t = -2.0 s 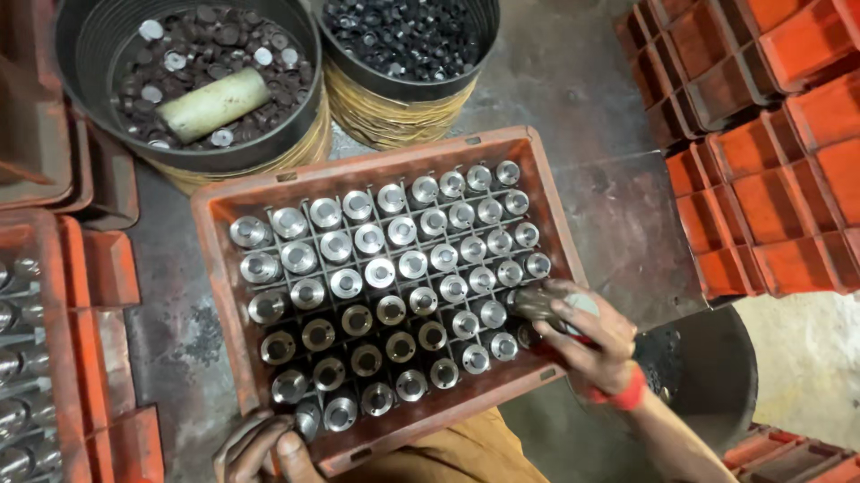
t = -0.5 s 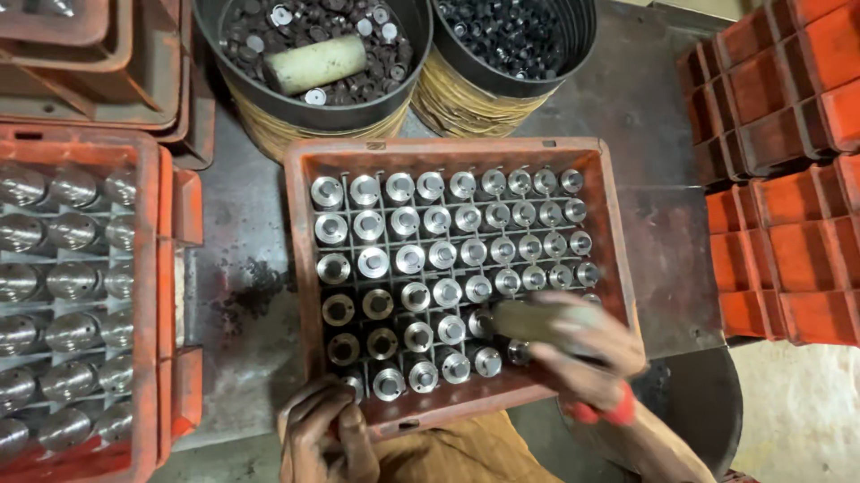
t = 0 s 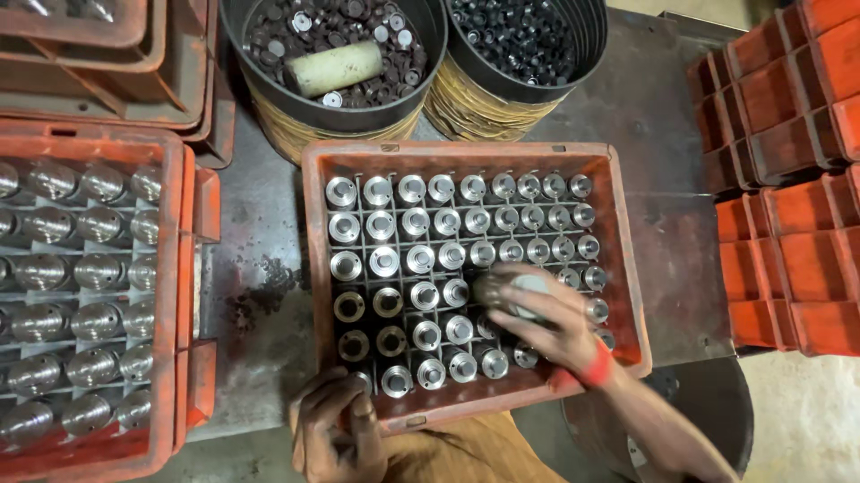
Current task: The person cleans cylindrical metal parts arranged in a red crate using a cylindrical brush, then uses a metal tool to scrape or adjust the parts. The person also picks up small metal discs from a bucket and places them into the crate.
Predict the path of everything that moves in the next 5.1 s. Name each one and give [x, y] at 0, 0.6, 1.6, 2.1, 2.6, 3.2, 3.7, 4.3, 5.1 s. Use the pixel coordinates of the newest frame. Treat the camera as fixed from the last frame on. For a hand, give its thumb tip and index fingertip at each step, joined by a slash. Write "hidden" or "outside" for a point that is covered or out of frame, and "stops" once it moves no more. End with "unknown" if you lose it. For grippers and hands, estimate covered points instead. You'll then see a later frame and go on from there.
cream plastic cylinder tool: [511, 293] [503, 251] [554, 185] [529, 169] [465, 142] [471, 195] [423, 264] [470, 291] [473, 340]
left hand: [359, 388]/[349, 383] [361, 391]/[349, 382] [388, 393]/[372, 377] [361, 385]/[349, 375] [353, 395]/[342, 389] [346, 394]/[336, 390] [346, 401]/[337, 394] [339, 402]/[331, 395] [335, 412]/[328, 399]
right hand: [508, 321]/[514, 293] [506, 273]/[525, 236] [546, 196]/[575, 157] [541, 169]/[564, 133] [463, 165]/[488, 127] [469, 217]/[490, 177] [425, 289]/[425, 258] [465, 319]/[483, 279] [479, 371]/[487, 337]

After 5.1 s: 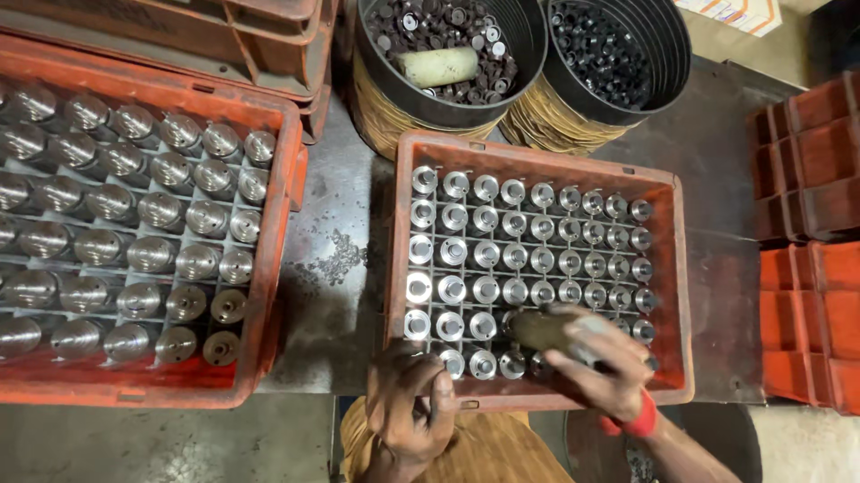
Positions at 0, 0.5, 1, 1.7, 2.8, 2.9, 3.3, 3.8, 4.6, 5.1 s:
cream plastic cylinder tool: [558, 333] [551, 384] [553, 344] [425, 379] [445, 290] [466, 278] [483, 241] [459, 222] [449, 176] [472, 185]
left hand: [442, 373]/[433, 361] [426, 387]/[423, 374] [376, 456]/[368, 436] [184, 313]/[174, 306] [179, 309]/[163, 296] [182, 308]/[165, 296] [181, 304]/[164, 296] [183, 307]/[169, 297] [175, 306]/[159, 298] [177, 304]/[159, 297]
right hand: [558, 365]/[576, 330] [546, 416]/[550, 385] [487, 373]/[490, 340] [429, 415]/[421, 382] [440, 310]/[457, 272] [455, 298]/[478, 260] [484, 256]/[512, 209] [455, 250]/[483, 205] [452, 198]/[479, 163] [461, 189]/[487, 150]

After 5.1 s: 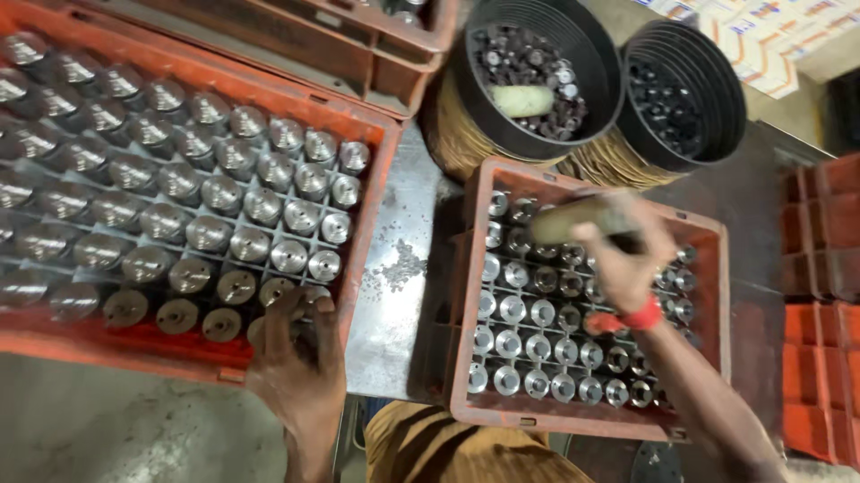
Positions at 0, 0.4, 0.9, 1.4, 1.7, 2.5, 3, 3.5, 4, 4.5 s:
cream plastic cylinder tool: [580, 219] [598, 181] [570, 180] [595, 199] [611, 206] [650, 347] [658, 275] [709, 99] [678, 137] [678, 137]
left hand: [323, 301]/[304, 293] [321, 300]/[299, 289] [321, 297]/[304, 291] [328, 298]/[309, 293] [335, 294]/[316, 288] [343, 293]/[330, 290] [343, 304]/[332, 301] [550, 371]/[525, 351] [529, 360]/[500, 334] [509, 405]/[511, 386]
right hand: [568, 222]/[600, 190] [606, 192]/[637, 160] [557, 190]/[581, 155] [605, 203]/[629, 166] [626, 209]/[653, 175] [663, 361]/[695, 332] [679, 294]/[699, 257] [726, 118]/[739, 91] [755, 188]/[763, 166] [585, 420]/[565, 393]

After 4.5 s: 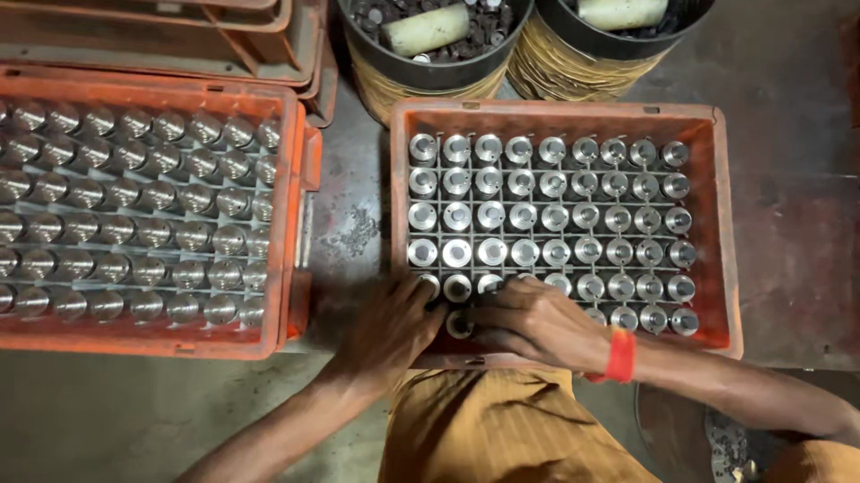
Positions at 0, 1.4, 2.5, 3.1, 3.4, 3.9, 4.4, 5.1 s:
steel cylinder part: [457, 252] [457, 252] [457, 252] [457, 252] [460, 250] [489, 248] [456, 248] [456, 248]
steel cylinder part: [422, 216] [422, 216] [422, 216] [422, 216] [422, 216] [422, 216] [429, 212] [437, 230]
steel cylinder part: [457, 216] [457, 216] [457, 216] [457, 216] [457, 216] [457, 216] [463, 211] [521, 233]
left hand: [421, 333]/[426, 316] [410, 293]/[401, 269] [423, 288]/[420, 256] [408, 259]/[399, 240] [434, 257]/[403, 240] [444, 275]/[416, 239] [421, 226]/[398, 201] [410, 189]/[412, 180]
right hand: [491, 338]/[473, 315] [466, 304]/[464, 281] [468, 271]/[464, 245] [459, 273]/[457, 244] [460, 269]/[457, 251] [471, 275]/[470, 239] [452, 226]/[462, 208] [514, 189]/[507, 153]

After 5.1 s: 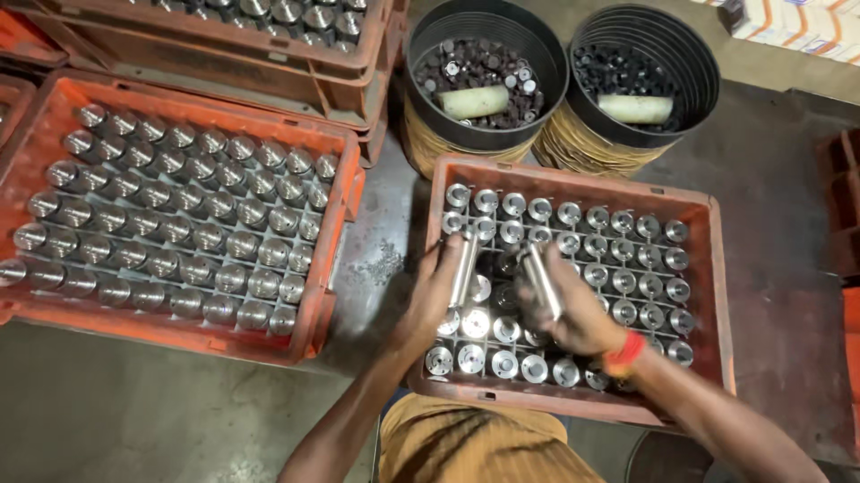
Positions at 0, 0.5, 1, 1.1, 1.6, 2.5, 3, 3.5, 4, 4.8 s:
steel cylinder part: [464, 270] [453, 246] hidden hidden hidden [448, 254] stops
steel cylinder part: [540, 282] [478, 258] stops
steel cylinder part: [458, 196] [458, 196] [458, 196] [458, 196] [458, 196] [470, 175] [455, 188] hidden hidden [458, 198]
steel cylinder part: [486, 201] [486, 201] [486, 201] [486, 201] [486, 201] [558, 176] [503, 207] hidden hidden [484, 202]
steel cylinder part: [539, 209] [539, 209] [539, 209] [539, 209] [539, 209] hidden hidden [540, 212] [566, 215] [540, 205]
left hand: [457, 225]/[453, 220] [461, 258]/[465, 237] [456, 231]/[444, 220] [469, 219]/[446, 203] [462, 244]/[454, 198] [456, 142]/[446, 146] [457, 224]/[473, 179] [529, 219]/[503, 194] [546, 209]/[528, 184] [506, 236]/[508, 217]
right hand: [549, 236]/[543, 207] [511, 249]/[511, 233] [478, 238]/[486, 215] [503, 238]/[506, 218] [496, 257]/[503, 228] [597, 146]/[571, 140] [519, 212]/[523, 188] [534, 222]/[547, 200] [567, 222]/[576, 203] [555, 241]/[563, 220]

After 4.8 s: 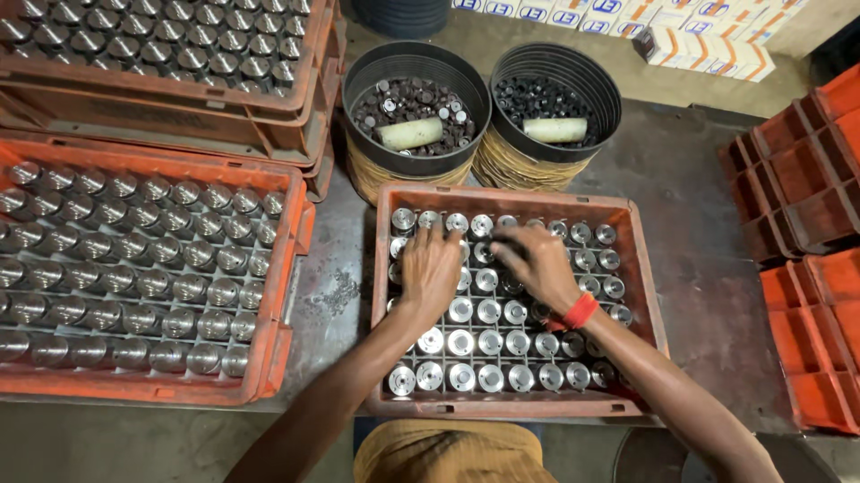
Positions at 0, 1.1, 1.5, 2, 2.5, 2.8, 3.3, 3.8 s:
steel cylinder part: [486, 279] [486, 279] [506, 282] [490, 278] stops
steel cylinder part: [488, 310] [488, 310] [488, 310] [488, 310] [488, 311] [568, 301] [488, 306] [488, 306]
steel cylinder part: [489, 342] [489, 342] [489, 342] [489, 342] [489, 342] [489, 342] [488, 339] [534, 337]
left hand: [451, 252]/[451, 233] [457, 278]/[455, 255] [477, 273]/[450, 262] [441, 303]/[468, 270] [467, 311]/[451, 300] [444, 262]/[479, 306] [445, 346]/[462, 320] [469, 344]/[453, 328]
right hand: [495, 251]/[501, 230] [501, 277]/[501, 257] [527, 272]/[525, 257] [511, 298]/[510, 273] [487, 326]/[489, 308] [553, 298]/[545, 281] [509, 337]/[507, 318] [561, 320]/[555, 300]

